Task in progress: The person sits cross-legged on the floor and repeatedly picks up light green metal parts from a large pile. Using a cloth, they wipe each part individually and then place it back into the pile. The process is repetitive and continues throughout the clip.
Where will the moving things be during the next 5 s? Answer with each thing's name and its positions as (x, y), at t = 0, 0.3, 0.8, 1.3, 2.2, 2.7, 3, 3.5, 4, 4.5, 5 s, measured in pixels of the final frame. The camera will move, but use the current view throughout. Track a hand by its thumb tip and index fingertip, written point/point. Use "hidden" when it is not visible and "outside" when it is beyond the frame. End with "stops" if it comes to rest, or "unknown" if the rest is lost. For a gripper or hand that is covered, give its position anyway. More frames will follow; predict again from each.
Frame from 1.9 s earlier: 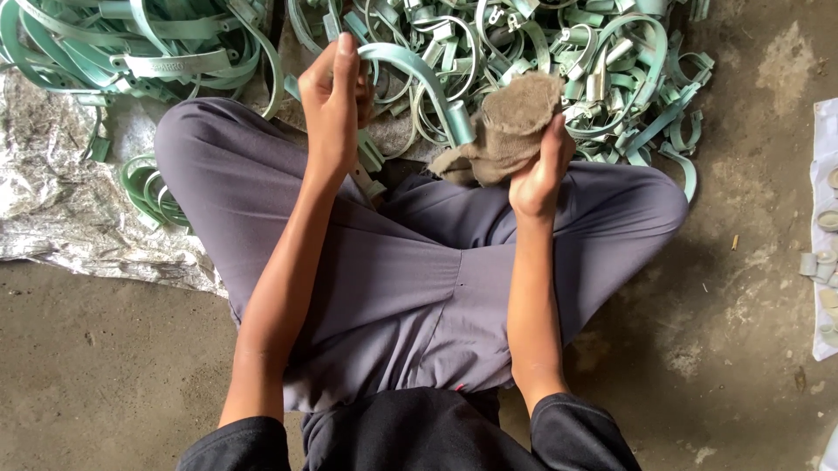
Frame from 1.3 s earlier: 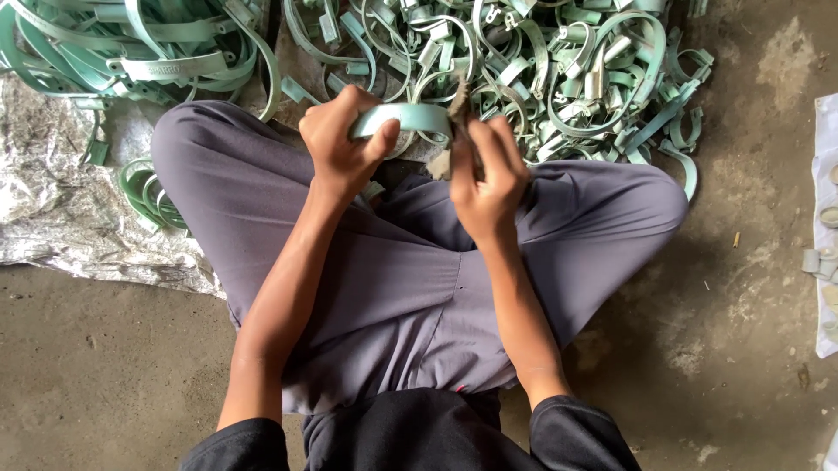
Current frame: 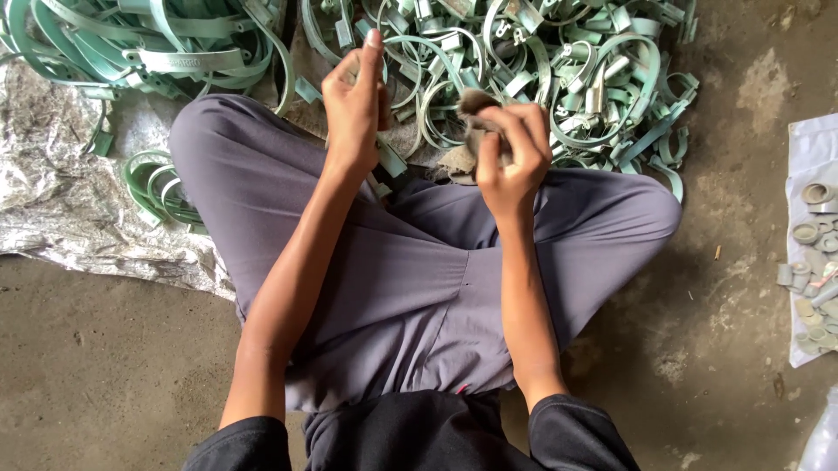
brown wiping cloth: (469, 137) (477, 142) (466, 140) (462, 146) (457, 146) (460, 152) (455, 142) (456, 154) (478, 135) (489, 146) (448, 171)
large light green U-shaped clamp: (419, 46) (425, 52) (431, 63) (433, 68) (426, 65) (433, 71) (421, 62) (428, 69) (423, 57) (390, 54) (411, 94)
left hand: (375, 40)/(371, 88) (388, 45)/(381, 90) (409, 57)/(405, 94) (417, 62)/(413, 96) (407, 60)/(403, 90) (420, 62)/(407, 98) (396, 50)/(391, 88) (413, 53)/(398, 96) (389, 48)/(386, 90) (346, 37)/(366, 79) (376, 51)/(429, 77)
right hand: (494, 129)/(484, 116) (501, 117)/(498, 112) (477, 112)/(483, 106) (477, 113)/(477, 108) (461, 133)/(463, 105) (469, 122)/(476, 123) (458, 137)/(465, 101) (461, 127)/(469, 120) (531, 108)/(521, 121) (539, 120)/(524, 129) (428, 160)/(434, 157)

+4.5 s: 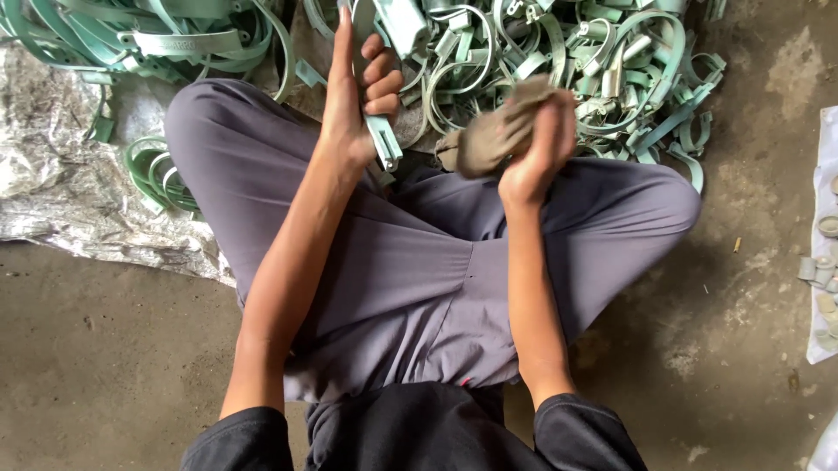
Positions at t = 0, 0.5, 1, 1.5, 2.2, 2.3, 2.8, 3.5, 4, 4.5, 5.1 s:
brown wiping cloth: (495, 133) (449, 161) (420, 169) (418, 165) (412, 160) (413, 156) (453, 179) (492, 131) (484, 155) (493, 165) (494, 158)
large light green U-shaped clamp: (389, 33) (410, 77) (436, 69) (429, 57) (422, 40) (428, 45) (422, 26) (395, 29) (455, 81) (433, 119) (456, 101)
left hand: (340, 15)/(363, 61) (371, 30)/(430, 58) (395, 38)/(399, 91) (380, 34)/(393, 89) (368, 23)/(384, 76) (377, 29)/(396, 78) (368, 21)/(408, 64) (360, 30)/(372, 79) (439, 72)/(466, 86) (472, 123)/(491, 109) (439, 74)/(435, 113)
right hand: (549, 106)/(533, 115) (428, 149)/(435, 146) (408, 153)/(393, 153) (409, 155)/(392, 153) (403, 157)/(391, 155) (396, 148)/(389, 144) (456, 145)/(446, 141) (540, 87)/(536, 81) (517, 133)/(513, 116) (517, 120)/(506, 88) (508, 140)/(504, 123)

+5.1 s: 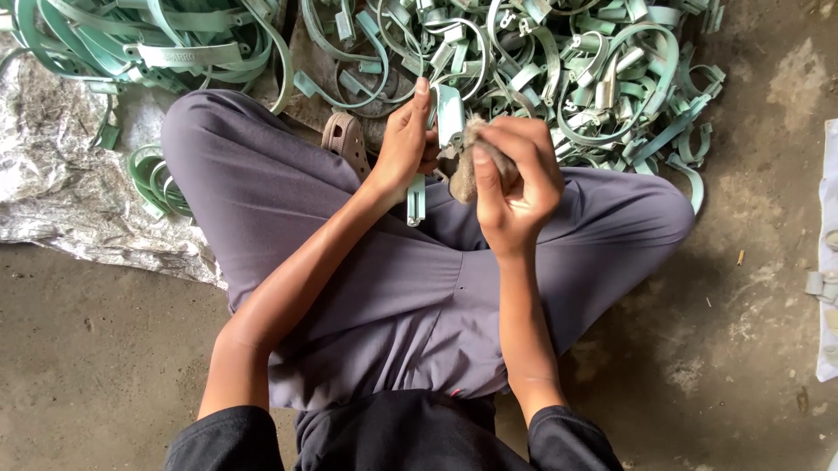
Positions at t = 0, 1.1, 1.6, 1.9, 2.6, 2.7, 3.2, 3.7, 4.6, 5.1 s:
brown wiping cloth: (471, 167) (419, 173) (437, 175) (436, 174) (435, 177) (434, 179) (429, 179) (440, 171) hidden hidden
large light green U-shaped clamp: (443, 111) (354, 34) hidden hidden hidden hidden hidden hidden hidden hidden
left hand: (425, 85)/(424, 123) (326, 38)/(366, 70) outside outside (177, 178)/(164, 163) (190, 202)/(149, 144) (138, 181)/(138, 170) (166, 179)/(148, 140) (488, 99)/(482, 99) (517, 103)/(519, 102)
right hand: (483, 150)/(481, 133) (432, 132)/(430, 129) (445, 126)/(451, 117) (458, 125)/(459, 119) (448, 131)/(451, 123) (445, 132)/(448, 122) (439, 132)/(442, 124) (457, 122)/(457, 111) (436, 172)/(442, 180) (433, 187)/(436, 199)

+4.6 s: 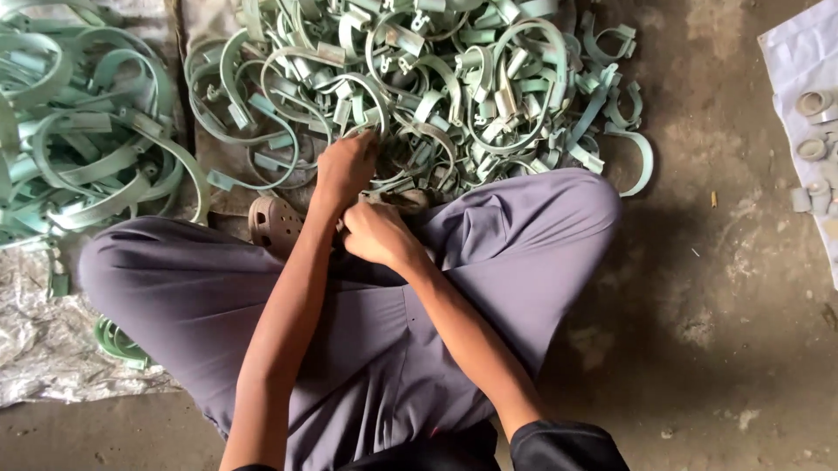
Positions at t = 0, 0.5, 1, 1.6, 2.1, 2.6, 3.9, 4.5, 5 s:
brown wiping cloth: hidden hidden hidden hidden hidden (301, 272) (218, 310) (239, 323) (313, 278)
small light green curved clamp: hidden hidden hidden hidden hidden (282, 132) (216, 264) (239, 255) (278, 255)
left hand: (382, 146)/(379, 146) (409, 144)/(410, 141) (472, 130)/(472, 128) (460, 142)/(468, 136) (473, 136)/(468, 132) (286, 155)/(278, 145) (229, 280)/(212, 261) (233, 266)/(234, 242) (286, 263)/(269, 231)
right hand: (350, 235)/(362, 238) (357, 246)/(366, 255) (339, 261)/(337, 241) (342, 258)/(341, 245) (345, 255)/(342, 258) (334, 254)/(318, 244) (132, 219)/(107, 200) (223, 269)/(223, 255) (302, 243)/(313, 231)

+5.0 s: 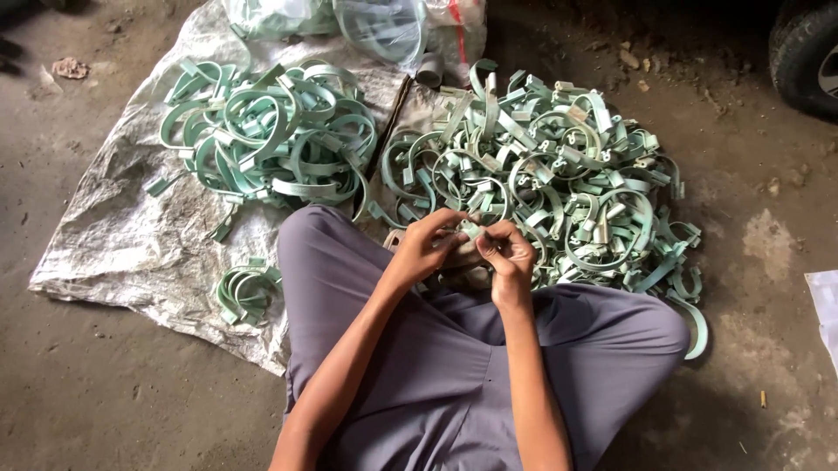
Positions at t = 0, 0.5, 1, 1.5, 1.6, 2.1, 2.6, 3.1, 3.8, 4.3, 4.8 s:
brown wiping cloth: (469, 264) (478, 251) (480, 240) (479, 223) (476, 220) (472, 225) (464, 246) (463, 251) (470, 253) (464, 254) (463, 254)
small light green curved clamp: (470, 232) (469, 228) (444, 201) (448, 198) (453, 199) (453, 220) (461, 231) (456, 239) (459, 231) (462, 226) (453, 232)
left hand: (472, 238)/(474, 214) (467, 230)/(464, 212) (447, 208)/(445, 194) (459, 215)/(447, 198) (460, 217)/(448, 202) (465, 229)/(460, 215) (464, 242)/(461, 229) (464, 240)/(464, 228) (468, 241)/(469, 233) (459, 232)/(453, 225) (462, 235)/(454, 228)
right hand: (477, 236)/(484, 234) (515, 220)/(508, 224) (527, 213)/(517, 214) (517, 200)/(505, 200) (508, 197)/(495, 196) (491, 205)/(492, 191) (476, 214)/(471, 210) (471, 222)/(469, 227) (484, 216)/(475, 240) (463, 232)/(460, 226) (463, 226)/(462, 235)

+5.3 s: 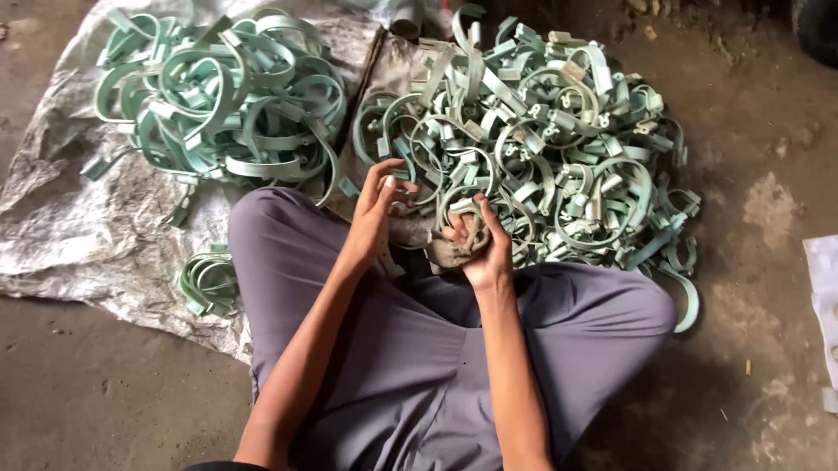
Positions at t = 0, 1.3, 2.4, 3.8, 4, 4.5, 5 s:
brown wiping cloth: (457, 241) (453, 235) (429, 220) (433, 223) (424, 226) stops
small light green curved clamp: (398, 186) (420, 191) (415, 206) (438, 205) (428, 205) (435, 212) (434, 211)
left hand: (391, 180)/(403, 163) (405, 189)/(418, 181) (419, 200)/(424, 200) (420, 197)/(428, 199) (415, 199)/(421, 206) (421, 199)/(424, 218) (421, 198)/(422, 219)
right hand: (484, 203)/(477, 207) (502, 195)/(478, 190) (445, 212)/(445, 194) (460, 205)/(449, 209) (446, 208)/(436, 202) (453, 215)/(442, 214) (450, 209)/(440, 216)

